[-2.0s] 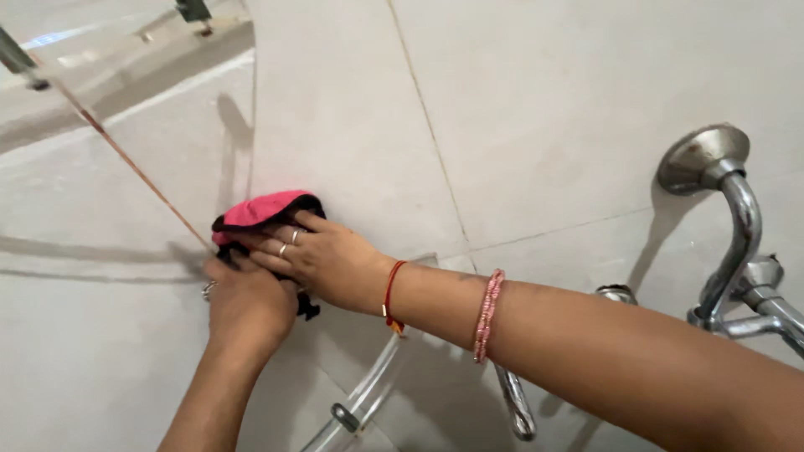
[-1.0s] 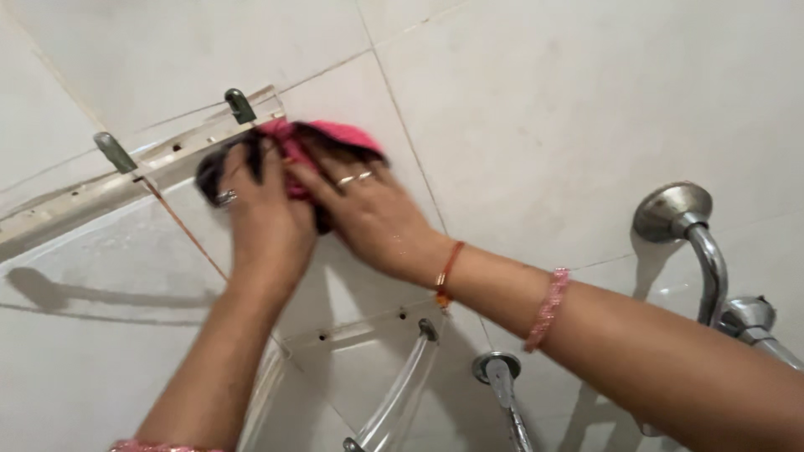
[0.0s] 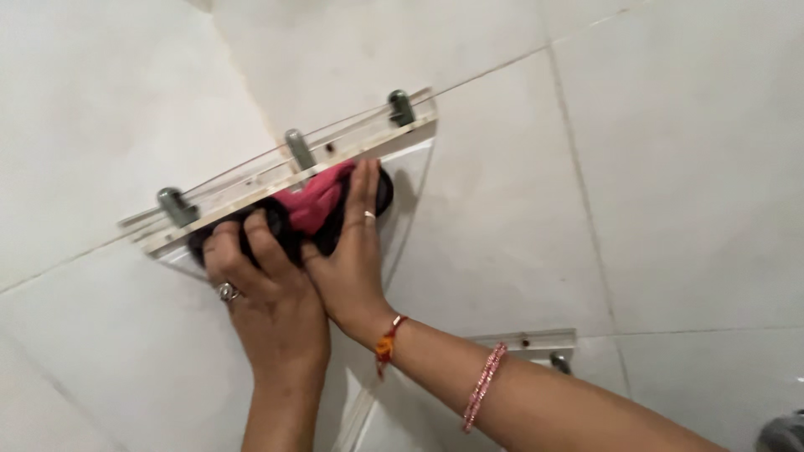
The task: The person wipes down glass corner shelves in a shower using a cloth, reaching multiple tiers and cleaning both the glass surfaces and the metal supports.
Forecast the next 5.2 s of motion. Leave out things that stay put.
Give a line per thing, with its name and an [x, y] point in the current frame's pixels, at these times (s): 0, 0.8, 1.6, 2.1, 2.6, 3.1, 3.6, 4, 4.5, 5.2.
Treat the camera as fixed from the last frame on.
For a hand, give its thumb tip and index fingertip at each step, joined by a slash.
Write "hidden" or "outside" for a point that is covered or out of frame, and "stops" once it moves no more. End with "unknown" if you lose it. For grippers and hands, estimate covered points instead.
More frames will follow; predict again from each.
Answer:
pink and dark gray cloth: [304, 211] [365, 179] [131, 247] [235, 212] [372, 131] [384, 135] [193, 219] [240, 177] [312, 151] [162, 240]
left hand: [286, 252]/[251, 215] [375, 198]/[322, 183] [115, 282]/[54, 224] [238, 260]/[215, 193] [418, 149]/[410, 108] [415, 156]/[407, 108] [166, 271]/[124, 209] [220, 244]/[183, 180] [300, 179]/[274, 144] [115, 312]/[81, 269]
right hand: [307, 239]/[369, 156] [386, 162]/[379, 164] [178, 254]/[154, 258] [249, 230]/[231, 227] [410, 138]/[383, 144] [429, 162]/[414, 157] [215, 310]/[203, 200] [267, 216]/[232, 157] [357, 175]/[324, 115] [181, 307]/[116, 229]

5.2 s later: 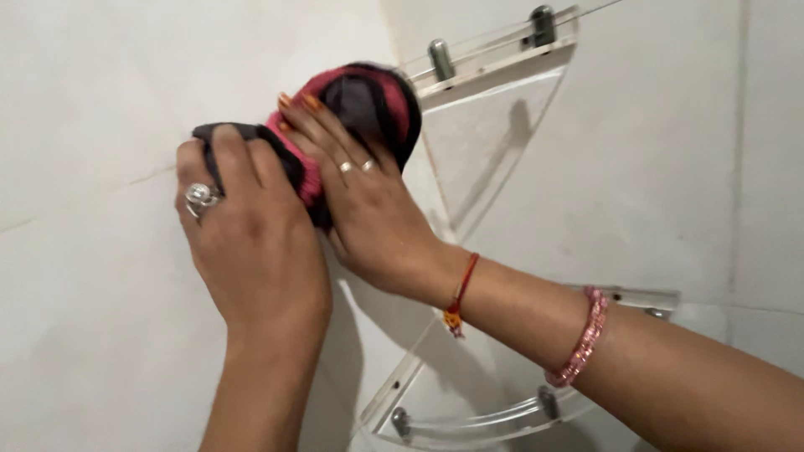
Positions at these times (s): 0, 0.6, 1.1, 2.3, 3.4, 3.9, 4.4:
pink and dark gray cloth: [314, 136] [305, 175] [401, 140] [569, 201] [505, 288] [499, 324] [485, 376]
left hand: [276, 190]/[257, 150] [321, 224]/[286, 172] [396, 195]/[378, 136] [572, 258]/[526, 187] [489, 302]/[483, 294] [483, 367]/[468, 340] [468, 388]/[449, 386]
right hand: [321, 197]/[285, 120] [317, 252]/[293, 158] [408, 196]/[397, 142] [602, 252]/[569, 188] [498, 327]/[489, 287] [499, 369]/[479, 322] [493, 385]/[480, 357]

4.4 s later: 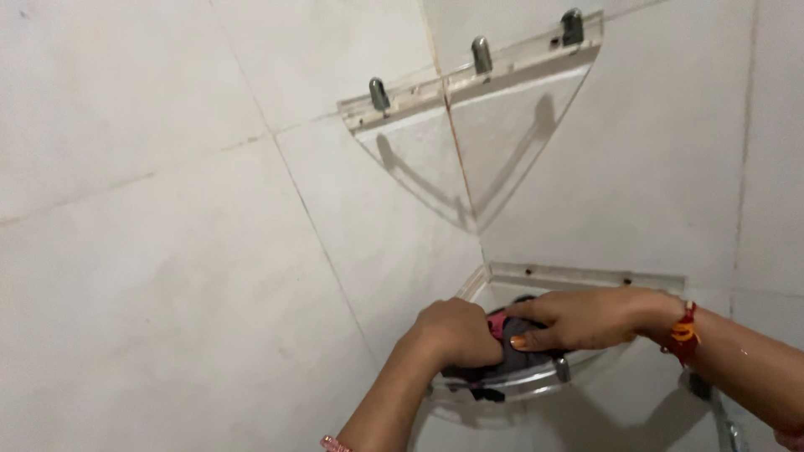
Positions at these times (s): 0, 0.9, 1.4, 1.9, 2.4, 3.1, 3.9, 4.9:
pink and dark gray cloth: [505, 342] outside outside outside outside outside outside outside
left hand: [489, 352]/[471, 352] outside outside outside outside outside outside outside
right hand: [514, 346]/[501, 326] outside outside outside outside outside outside outside

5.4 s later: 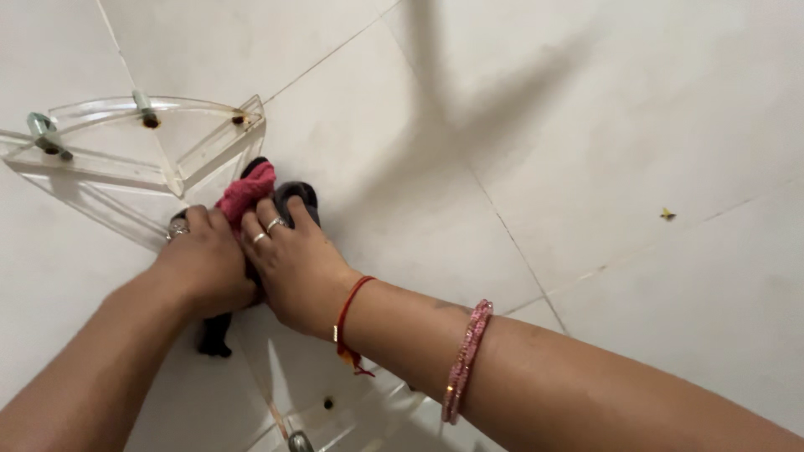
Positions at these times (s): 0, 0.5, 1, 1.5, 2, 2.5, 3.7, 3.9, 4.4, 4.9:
pink and dark gray cloth: [245, 211] [296, 312] [253, 215] [226, 152] [287, 288] [302, 265] [275, 319] [286, 379] [181, 281] [157, 195]
left hand: [255, 287]/[214, 220] [336, 388]/[307, 378] [253, 270]/[247, 251] [230, 213]/[197, 173] [293, 342]/[264, 321] [307, 310]/[290, 294] [246, 353]/[246, 305] [261, 396]/[261, 373] [151, 306]/[118, 233] [122, 220]/[94, 173]
right hand: [272, 283]/[249, 227] [339, 359]/[343, 340] [291, 255]/[264, 211] [251, 213]/[238, 166] [324, 315]/[305, 279] [337, 306]/[307, 262] [316, 372]/[287, 318] [322, 419]/[308, 381] [200, 369]/[197, 272] [217, 257]/[198, 234]

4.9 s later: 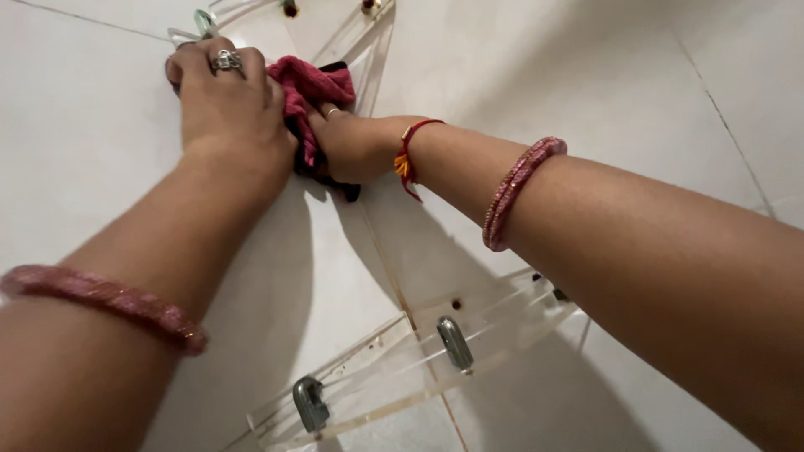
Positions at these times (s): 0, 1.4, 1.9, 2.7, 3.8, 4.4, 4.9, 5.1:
pink and dark gray cloth: [299, 103] [257, 122] [316, 129] [355, 322] [385, 319] [340, 341] [394, 324] [389, 315]
left hand: [276, 123]/[250, 79] [218, 146]/[224, 86] [291, 148]/[282, 111] [313, 352]/[332, 332] [375, 328]/[368, 311] [323, 357]/[325, 350] [387, 319]/[389, 321] [379, 328]/[378, 335]
right hand: [349, 167]/[332, 145] [280, 197]/[296, 192] [361, 185]/[362, 173] [391, 356]/[412, 343] [406, 328]/[410, 328] [374, 341]/[381, 346] [415, 299]/[438, 300] [419, 282]/[457, 299]

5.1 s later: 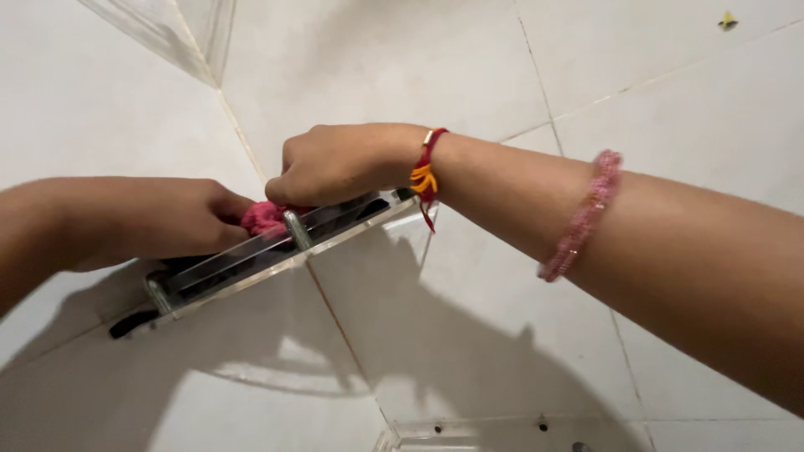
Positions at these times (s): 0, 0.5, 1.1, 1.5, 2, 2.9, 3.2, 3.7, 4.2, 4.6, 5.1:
pink and dark gray cloth: [258, 229] [307, 210] [270, 241] [268, 231] [300, 232] [244, 255] [296, 233] [242, 146] [351, 323] [326, 338] [238, 348]
left hand: [249, 241]/[254, 250] [304, 218]/[300, 238] [299, 201]/[296, 231] [279, 218]/[279, 236] [306, 219]/[311, 229] [253, 236]/[242, 253] [311, 206]/[306, 232] [235, 130]/[253, 138] [288, 287]/[312, 298] [273, 333]/[305, 327] [174, 381]/[202, 331]
right hand: [280, 194]/[322, 211] [323, 185]/[366, 188] [302, 190]/[343, 190] [291, 182]/[341, 202] [308, 204]/[356, 210] [274, 202]/[330, 235] [318, 200]/[341, 218] [280, 45]/[283, 82] [398, 207]/[363, 247] [381, 321]/[349, 299] [357, 282]/[303, 315]

